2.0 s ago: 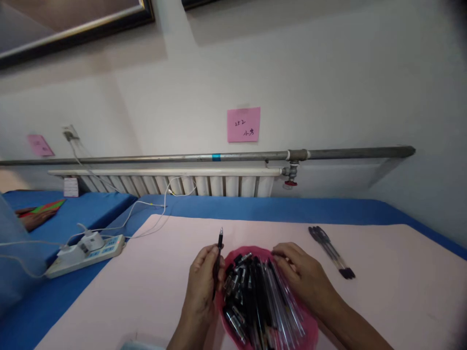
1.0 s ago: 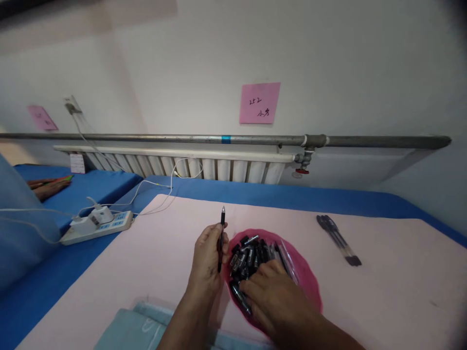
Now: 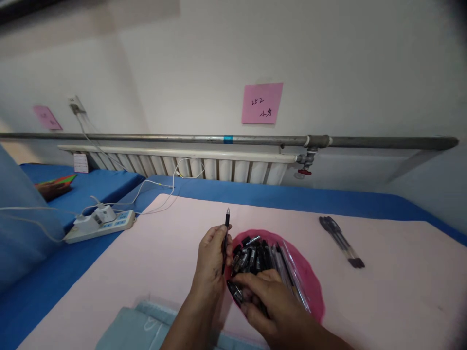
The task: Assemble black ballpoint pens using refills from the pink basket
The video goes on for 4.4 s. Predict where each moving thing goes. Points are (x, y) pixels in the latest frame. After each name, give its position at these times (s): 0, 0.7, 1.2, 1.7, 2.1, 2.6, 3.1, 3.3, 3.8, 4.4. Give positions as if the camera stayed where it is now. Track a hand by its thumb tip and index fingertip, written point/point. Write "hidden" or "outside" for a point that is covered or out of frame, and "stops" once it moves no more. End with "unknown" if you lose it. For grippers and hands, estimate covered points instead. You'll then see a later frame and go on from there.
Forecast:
uncapped black ballpoint pen: (225, 240) (273, 258) (271, 258) (269, 256) (271, 255) (267, 251) (264, 256) (265, 256) (265, 249) (259, 250)
black and clear pen cap: (235, 292) (295, 227) (282, 236) (280, 236) (284, 237) (299, 227) (301, 232) (302, 232) (300, 232) (279, 244)
left hand: (229, 225)/(230, 228) (278, 252)/(274, 265) (277, 250)/(273, 262) (274, 251)/(271, 260) (277, 251)/(272, 257) (271, 248)/(267, 258) (269, 246)/(268, 257) (269, 248)/(268, 258) (274, 250)/(272, 255) (275, 254)/(269, 255)
right hand: (247, 301)/(231, 285) (297, 231)/(295, 225) (285, 239)/(280, 232) (282, 241)/(276, 237) (283, 243)/(279, 241) (302, 227)/(298, 218) (305, 226)/(305, 229) (306, 225)/(305, 229) (305, 227)/(303, 223) (288, 237)/(281, 231)

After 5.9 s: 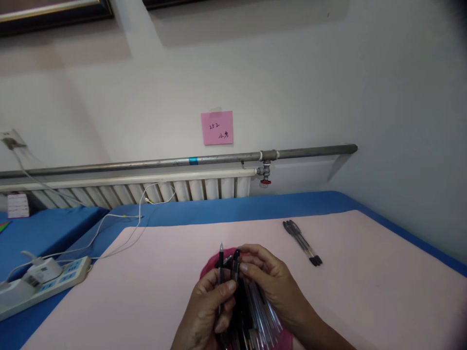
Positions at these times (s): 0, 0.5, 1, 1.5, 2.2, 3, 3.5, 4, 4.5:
black and clear pen cap: (235, 264) (227, 261) (227, 261) (271, 248) (293, 252) (292, 253) (305, 241) (294, 261) (294, 255)
capped black ballpoint pen: (299, 244) (299, 244) (299, 244) hidden hidden hidden hidden (283, 243) (277, 247)
right hand: (240, 264)/(238, 249) (246, 268)/(231, 257) (244, 267)/(231, 254) (275, 250)/(272, 234) (294, 252)/(291, 246) (294, 250)/(290, 238) (303, 248)/(298, 232) (298, 254)/(288, 233) (294, 261)/(290, 250)

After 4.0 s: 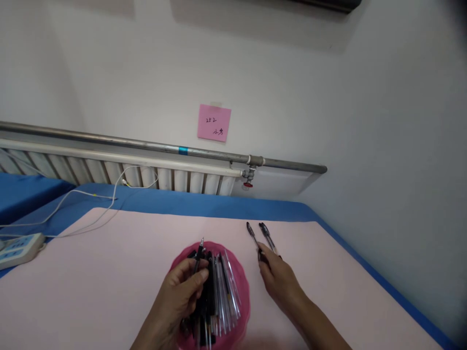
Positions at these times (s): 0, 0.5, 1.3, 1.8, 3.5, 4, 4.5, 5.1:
uncapped black ballpoint pen: (196, 266) (199, 264) outside outside outside outside outside outside
black and clear pen cap: (263, 256) (264, 251) outside outside outside outside outside outside
left hand: (212, 266)/(207, 263) (212, 266)/(209, 265) outside outside outside unknown
right hand: (267, 250)/(262, 231) (263, 255)/(261, 246) outside outside unknown

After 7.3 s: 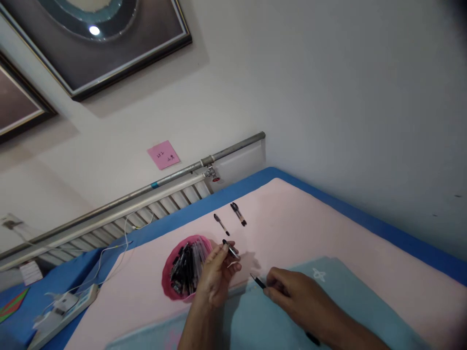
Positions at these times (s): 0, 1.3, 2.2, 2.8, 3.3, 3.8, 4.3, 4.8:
uncapped black ballpoint pen: (283, 308) (265, 293) stops
black and clear pen cap: (231, 251) (234, 223) (225, 247) (224, 249) (225, 250) (224, 253) (225, 253) (226, 258)
left hand: (229, 245)/(233, 244) (234, 257)/(240, 264) (224, 253)/(228, 254) (221, 254)/(227, 264) (224, 256)/(227, 265) (225, 256)/(228, 264) (227, 257)/(228, 264) (223, 256)/(230, 262)
right hand: (268, 288)/(271, 296) (233, 227)/(233, 223) (224, 244)/(227, 240) (226, 241)/(224, 242) (227, 243)/(225, 244) (225, 241)/(226, 246) (226, 243)/(224, 244) (226, 247)/(224, 250)

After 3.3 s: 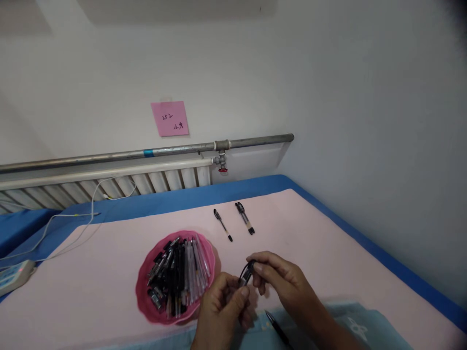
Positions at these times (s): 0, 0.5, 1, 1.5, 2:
black and clear pen cap: (247, 272) (245, 276) (246, 276) (246, 283) (264, 252)
left hand: (250, 284)/(245, 292) (251, 284)/(245, 290) (252, 286)/(245, 290) (243, 279)/(248, 288) (241, 275)/(240, 270)
right hand: (254, 264)/(245, 261) (253, 262)/(247, 265) (253, 264)/(244, 261) (249, 268)/(241, 269) (268, 255)/(261, 246)

